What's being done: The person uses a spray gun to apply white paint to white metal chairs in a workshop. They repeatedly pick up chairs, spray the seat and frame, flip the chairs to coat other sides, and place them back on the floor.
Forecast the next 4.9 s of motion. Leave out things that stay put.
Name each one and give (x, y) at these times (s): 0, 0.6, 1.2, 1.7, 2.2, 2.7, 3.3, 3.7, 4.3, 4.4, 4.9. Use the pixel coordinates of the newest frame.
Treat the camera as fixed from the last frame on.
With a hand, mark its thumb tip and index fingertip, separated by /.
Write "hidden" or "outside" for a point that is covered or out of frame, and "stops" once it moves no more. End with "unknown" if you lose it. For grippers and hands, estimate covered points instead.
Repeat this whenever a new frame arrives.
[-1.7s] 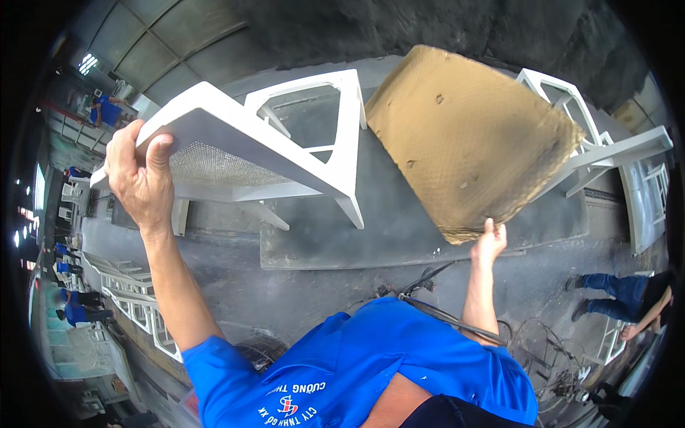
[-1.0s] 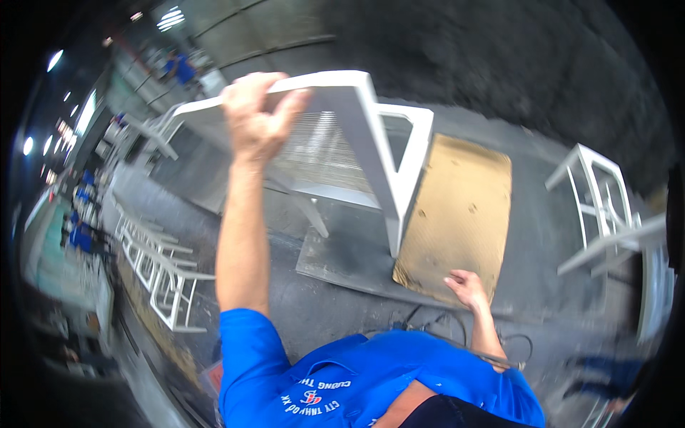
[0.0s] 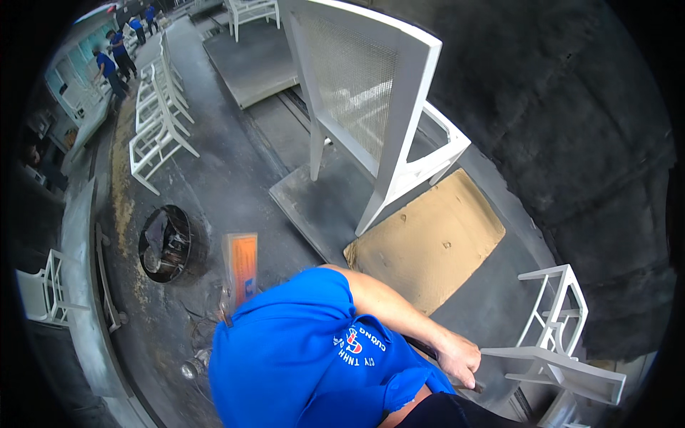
white cane-back armchair: (369, 134) (369, 134) (369, 134) (367, 136) (349, 141) (348, 145) (343, 151) (352, 155) (366, 150) (363, 148) (418, 120)
metal spray gun: hidden hidden (591, 208) (461, 195) (414, 151) (448, 187) (414, 185) (434, 173) (499, 174) (530, 186) (596, 248)
spray gun hose: (471, 385) (490, 366) (514, 335) (471, 329) (442, 295) (466, 318) (485, 297) (488, 291) (507, 297) (519, 300) (536, 337)
left hand: (467, 388)/(457, 375) (466, 393)/(460, 384) (415, 24)/(401, 11) (366, 11)/(348, 34) (316, 22)/(312, 49) (293, 36)/(295, 60) (253, 76)/(253, 92) (243, 84)/(244, 101) (245, 85)/(245, 69) (250, 70)/(252, 50) (440, 62)/(416, 43)
right hand: (422, 338)/(430, 336) (448, 313)/(444, 317) (593, 212)/(603, 194) (451, 193)/(472, 179) (403, 152)/(421, 137) (435, 184)/(457, 170) (409, 190)/(407, 169) (426, 175)/(429, 155) (491, 175)/(503, 159) (523, 186)/(535, 173) (609, 242)/(610, 235)

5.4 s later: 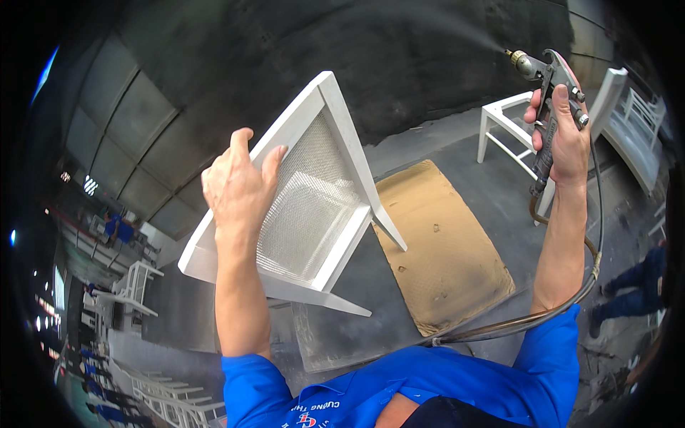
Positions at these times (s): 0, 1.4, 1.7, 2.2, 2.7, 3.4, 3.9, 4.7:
white cane-back armchair: (305, 209) (314, 244) stops
metal spray gun: (552, 96) (180, 318) (208, 307) (256, 277) (245, 264) (231, 266) (232, 344) outside
spray gun hose: (583, 291) (177, 395) (189, 390) (251, 393) (248, 376) (243, 373) outside outside
left hand: (278, 147)/(248, 135) (279, 329)/(281, 331) (268, 320)/(269, 323) (256, 350)/(255, 353) (251, 339)/(251, 342) (247, 342)/(247, 344) (263, 344)/(262, 346) (293, 303)/(299, 304)
right hand: (556, 81)/(540, 67) (174, 331)/(183, 300) (206, 311)/(211, 292) (252, 277)/(256, 264) (240, 265)/(247, 252) (226, 267)/(231, 253) (229, 347)/(234, 332) outside

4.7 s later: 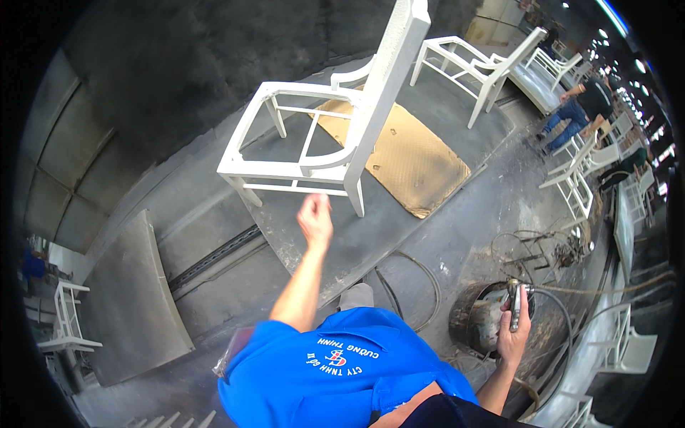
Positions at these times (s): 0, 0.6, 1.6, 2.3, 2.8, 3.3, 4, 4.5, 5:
white cane-back armchair: (337, 134) (384, 131) (391, 132) (390, 121) (372, 97) (356, 98) (354, 89) (323, 84) (405, 100)
metal spray gun: (515, 304) (522, 220) (514, 188) (510, 197) (530, 198) (546, 206) hidden hidden hidden
spray gun hose: (567, 326) (584, 252) (580, 204) (584, 219) (589, 231) (575, 214) (558, 196) stops
left hand: (324, 196)/(327, 199) (347, 104)/(329, 96) (359, 102)/(348, 100) (353, 96)/(340, 97) (342, 74)/(347, 81) (360, 112)/(330, 126) outside outside outside
right hand: (506, 308)/(522, 285) (514, 221)/(523, 209) (506, 192)/(512, 188) (501, 197)/(511, 185) (525, 200)/(531, 186) (544, 220)/(542, 193) (460, 195)/(442, 165) (402, 183)/(393, 165) (483, 158)/(470, 145)

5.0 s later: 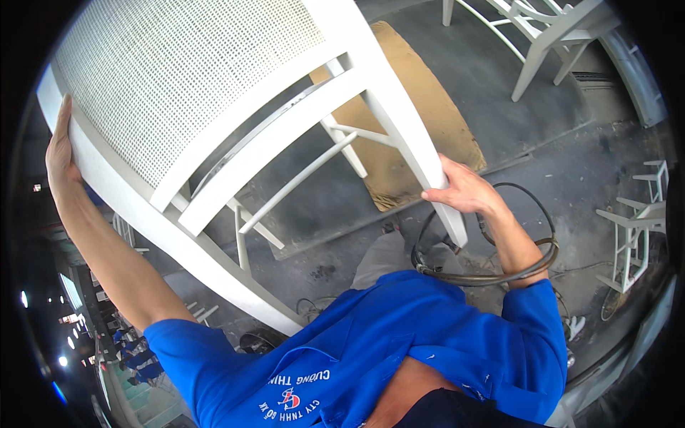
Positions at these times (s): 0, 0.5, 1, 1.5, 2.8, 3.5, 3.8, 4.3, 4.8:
white cane-back armchair: (252, 134) (382, 133) (388, 123) (392, 103) (391, 118) stops
spray gun hose: (498, 278) (498, 278) (498, 278) (498, 278) (620, 265) (631, 333) (623, 346) (619, 345) hidden
left hand: (73, 98)/(85, 105) (233, 65)/(234, 78) (285, 79)/(290, 88) (331, 157)/(311, 137) (589, 268)/(594, 251) (618, 352)/(619, 339) (613, 364)/(613, 349) (608, 355)/(611, 342) (598, 316)/(602, 296)
right hand: (426, 196)/(426, 162) (546, 245)/(542, 210) (537, 205)/(531, 172) (516, 115)/(510, 95) (634, 187)/(636, 157) (542, 245)/(552, 222) (540, 258)/(547, 252) (558, 243)/(554, 250) unknown

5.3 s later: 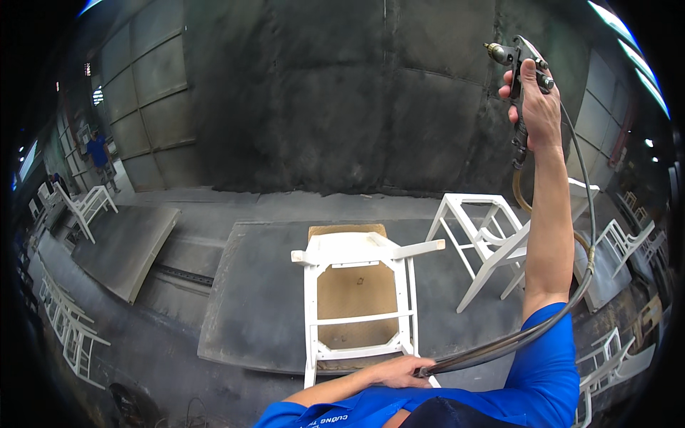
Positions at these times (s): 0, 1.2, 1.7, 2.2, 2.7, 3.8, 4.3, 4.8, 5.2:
metal spray gun: (522, 77) (518, 87) (440, 72) (390, 140) (359, 207) (339, 221) (347, 200) (357, 220) (338, 225)
spray gun hose: (530, 335) (549, 306) (486, 290) (449, 299) (419, 294) (393, 284) (397, 283) (405, 288) (397, 287)
left hand: (430, 386)/(435, 376) (446, 372)/(437, 371) (398, 361)/(399, 357) (371, 368)/(373, 361) (358, 376)/(363, 366) (353, 366)/(352, 361) (358, 367)/(358, 361) (357, 367)/(354, 363) (356, 369)/(353, 366)
right hand: (528, 57)/(514, 59) (516, 70)/(512, 61) (430, 59)/(438, 51) (377, 139)/(384, 124) (353, 212)/(354, 199) (333, 226)/(333, 215) (340, 205)/(341, 193) (351, 224)/(353, 214) (332, 230)/(334, 221)

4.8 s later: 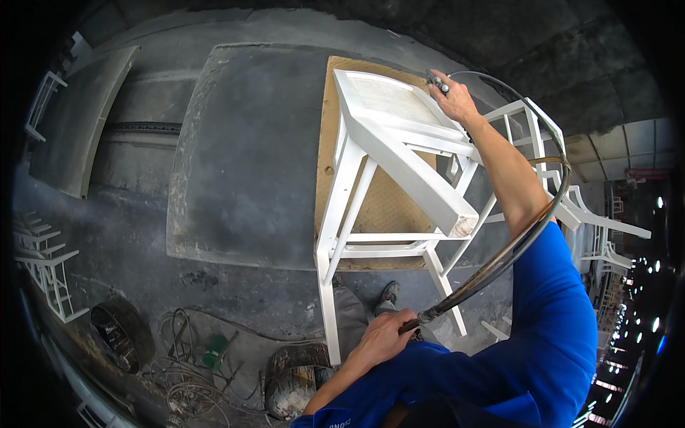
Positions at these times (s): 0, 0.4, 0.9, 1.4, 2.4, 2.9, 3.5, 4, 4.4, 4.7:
metal spray gun: (438, 82) (408, 79) (431, 85) (432, 80) (549, 265) (551, 278) (522, 277) (540, 267) (533, 301) (557, 303)
spray gun hose: (514, 253) (510, 250) (510, 250) (515, 263) (535, 397) (520, 415) (503, 412) (502, 413) (508, 392) (523, 387)
left hand: (414, 326)/(411, 320) (411, 327)/(407, 320) (412, 326)/(405, 322) (415, 334)/(409, 328) (440, 367)/(435, 367) (427, 385)/(420, 384) (408, 387)/(400, 386) (414, 380)/(406, 378) (426, 370)/(418, 369) (455, 365)/(448, 364)
right hand: (429, 85)/(432, 70) (399, 84)/(400, 70) (423, 89)/(425, 75) (423, 84)/(425, 67) (543, 273)/(550, 241) (543, 284)/(556, 252) (513, 294)/(519, 254) (534, 274)/(548, 245) (527, 312)/(540, 279) (555, 308)/(562, 282)

